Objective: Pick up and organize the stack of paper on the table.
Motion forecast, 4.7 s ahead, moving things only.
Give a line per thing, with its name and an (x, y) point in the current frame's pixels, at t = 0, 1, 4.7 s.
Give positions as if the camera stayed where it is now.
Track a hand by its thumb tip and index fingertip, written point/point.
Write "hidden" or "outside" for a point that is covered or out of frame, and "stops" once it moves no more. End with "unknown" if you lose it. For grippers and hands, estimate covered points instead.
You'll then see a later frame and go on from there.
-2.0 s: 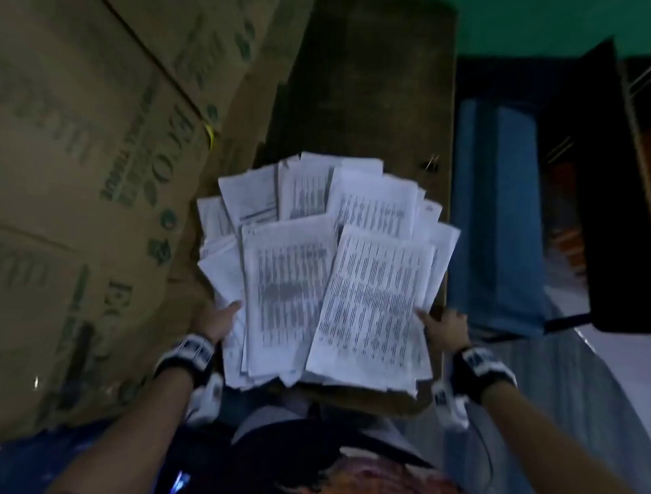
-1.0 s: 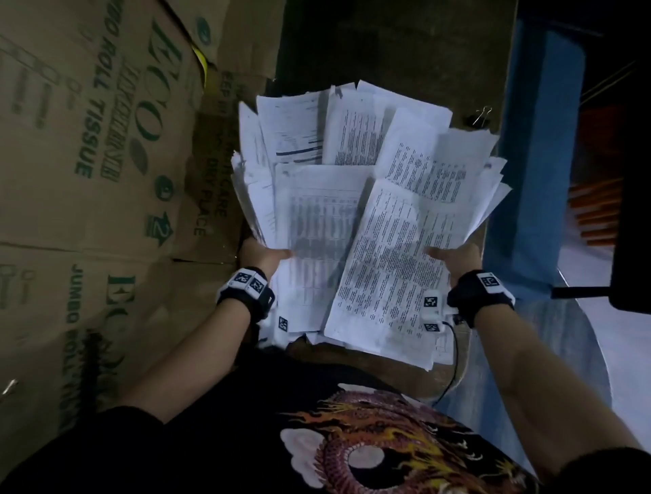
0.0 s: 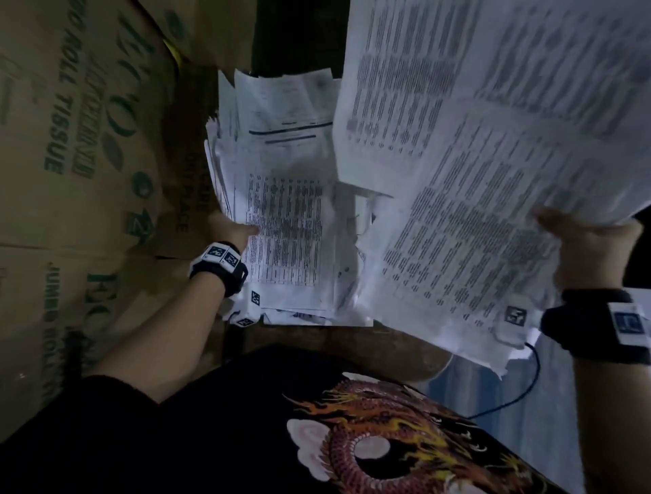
stack of printed paper: (488, 168) (324, 210) (356, 95)
left hand: (261, 225)/(228, 221) (292, 200)/(265, 194) (290, 149)/(265, 128)
right hand: (535, 207)/(554, 200) (356, 219)/(374, 209) (452, 140)/(450, 132)

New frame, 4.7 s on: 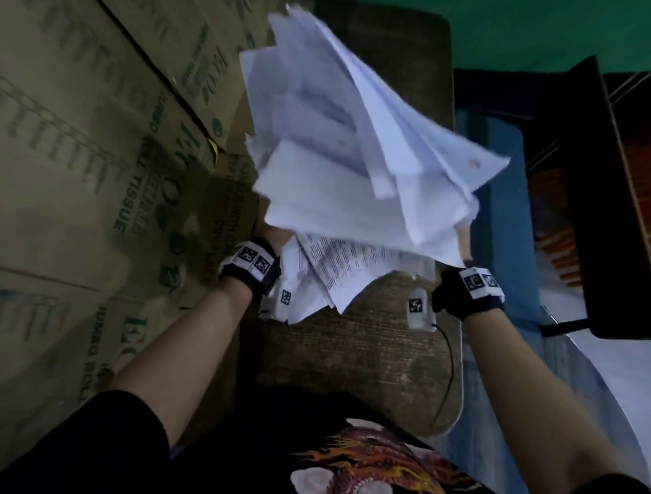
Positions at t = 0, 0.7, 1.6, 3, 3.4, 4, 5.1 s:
stack of printed paper: (356, 173) (353, 282) (370, 273) (419, 153) (408, 161) (404, 119) (397, 132)
left hand: (305, 212)/(285, 198) (318, 279)/(296, 269) (333, 276)/(321, 266) (338, 207)/(318, 175) (331, 210)/(308, 174) (321, 167)/(310, 151) (326, 194)/(313, 171)
right hand: (434, 204)/(432, 200) (399, 262)/(409, 264) (397, 269)/(415, 268) (428, 205)/(438, 176) (423, 218)/(433, 196) (422, 181)/(430, 163) (411, 193)/(429, 175)

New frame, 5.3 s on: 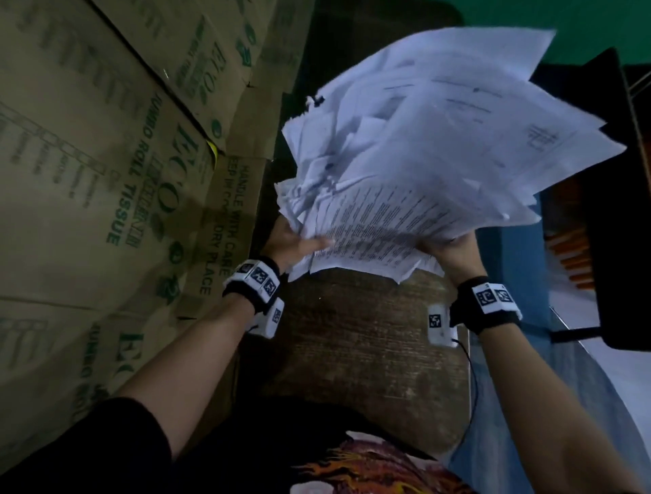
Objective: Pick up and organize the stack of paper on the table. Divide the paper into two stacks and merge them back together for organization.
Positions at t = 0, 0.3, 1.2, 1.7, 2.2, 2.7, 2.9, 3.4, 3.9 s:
stack of printed paper: (412, 158) (401, 166) (349, 295) (347, 289) (352, 276) (350, 276) (349, 279) (348, 271) (352, 264)
left hand: (335, 237)/(319, 212) (328, 230)/(316, 211) (338, 283)/(333, 233) (336, 288)/(327, 242) (330, 224)/(277, 196) (333, 209)/(306, 207) (335, 210)/(314, 208) (315, 207)/(311, 199) (320, 201)/(310, 195)
right hand: (417, 240)/(429, 217) (412, 238)/(421, 222) (377, 229)/(399, 196) (376, 214)/(380, 209) (388, 209)/(389, 206) (359, 231)/(361, 203) (328, 278)/(335, 229) (331, 281)/(299, 243) (321, 283)/(296, 246)

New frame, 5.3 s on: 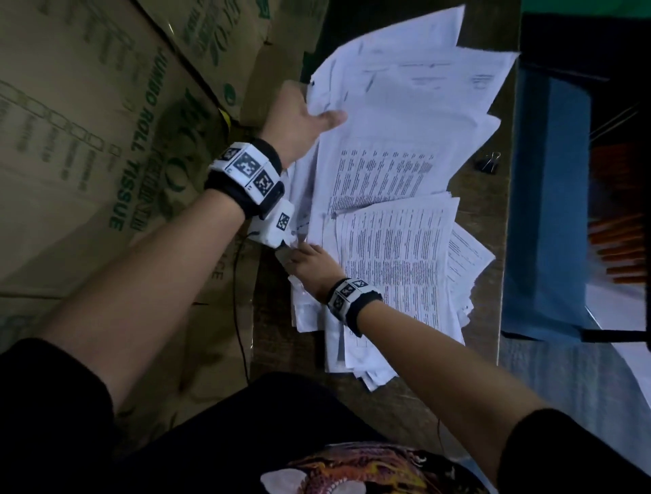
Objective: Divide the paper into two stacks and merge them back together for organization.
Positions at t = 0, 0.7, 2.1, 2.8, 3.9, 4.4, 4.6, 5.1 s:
stack of printed paper: (392, 132) (356, 97) (374, 263) (460, 127) (437, 164) (475, 146) (448, 214) (444, 283)
second stack of printed paper: (392, 285) (391, 298) hidden (405, 327) stops
left hand: (345, 111)/(329, 106) (293, 9)/outside (348, 197)/(332, 183) (377, 190)/(362, 159) (385, 218)/(367, 196) (398, 214)/(377, 181) (385, 243)/(358, 203) (393, 281)/(385, 266)
right hand: (304, 273)/(295, 275) (323, 307)/(290, 301) (415, 268)/(422, 259) (517, 202)/(542, 161) (472, 204)/(491, 183) (497, 223)/(522, 187) (465, 263)/(474, 239) (482, 315)/(482, 292)

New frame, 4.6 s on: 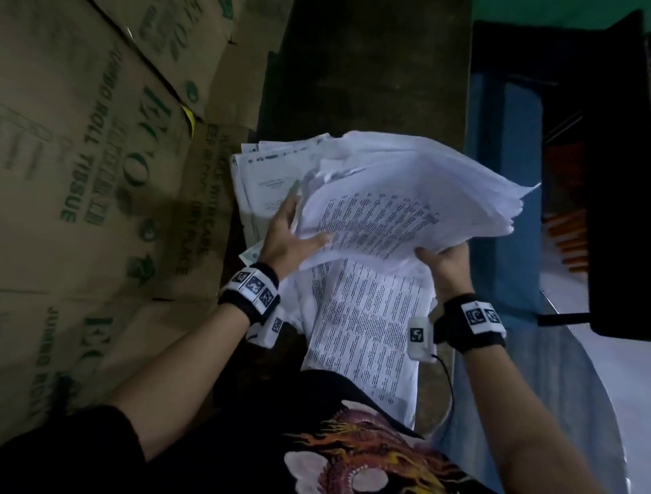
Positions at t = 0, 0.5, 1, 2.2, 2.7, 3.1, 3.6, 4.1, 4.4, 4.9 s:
stack of printed paper: (397, 204) (397, 269) (383, 324) (355, 276) (351, 294) (361, 312) (351, 261) (313, 235) (309, 243) (327, 262)
left hand: (339, 232)/(313, 196) (349, 269)/(342, 255) (343, 316)/(341, 297) (337, 300)/(307, 300) (336, 314)/(288, 324) (344, 331)/(326, 330) (317, 284)/(302, 270) (286, 235)/(261, 222) (281, 234)/(252, 216) (296, 266)/(284, 245)
right hand: (415, 250)/(422, 227) (432, 298)/(432, 277) (412, 343)/(419, 327) (367, 243)/(375, 234) (376, 269)/(390, 218) (385, 304)/(392, 278) (383, 289)/(392, 265) (351, 226)/(388, 209) (338, 240)/(352, 240) (354, 273)/(380, 251)

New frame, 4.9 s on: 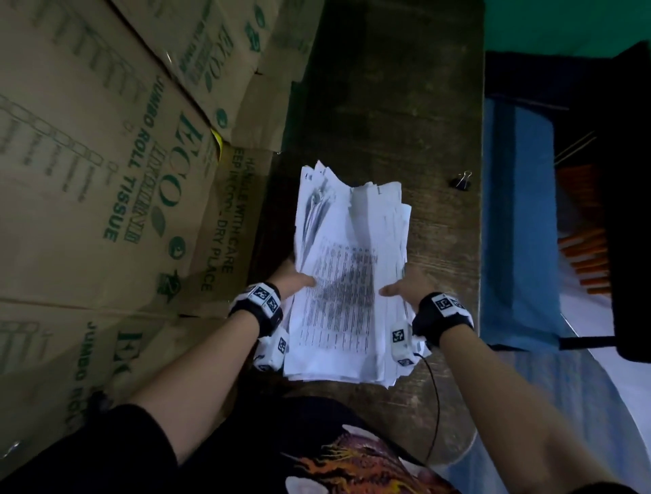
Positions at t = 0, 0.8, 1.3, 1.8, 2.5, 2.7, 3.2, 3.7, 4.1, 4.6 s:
stack of printed paper: (348, 280) (392, 224) (399, 233) (397, 206) (391, 228) (390, 227) (378, 248) (369, 256) (384, 199) (370, 229)
left hand: (319, 284)/(305, 263) (348, 249)/(335, 211) (348, 235)/(335, 180) (344, 208)/(321, 174) (344, 236)/(337, 177) (342, 208)/(335, 195) (343, 238)/(348, 205) (293, 226)/(291, 208) (295, 201)/(279, 193) (301, 240)/(283, 222)
right hand: (376, 292)/(400, 270) (442, 265)/(458, 238) (453, 259)/(488, 207) (439, 240)/(462, 203) (427, 265)/(440, 237) (438, 243)/(440, 238) (398, 227)/(409, 223) (455, 274)/(466, 256) (434, 251)/(444, 245) (432, 267)/(445, 243)

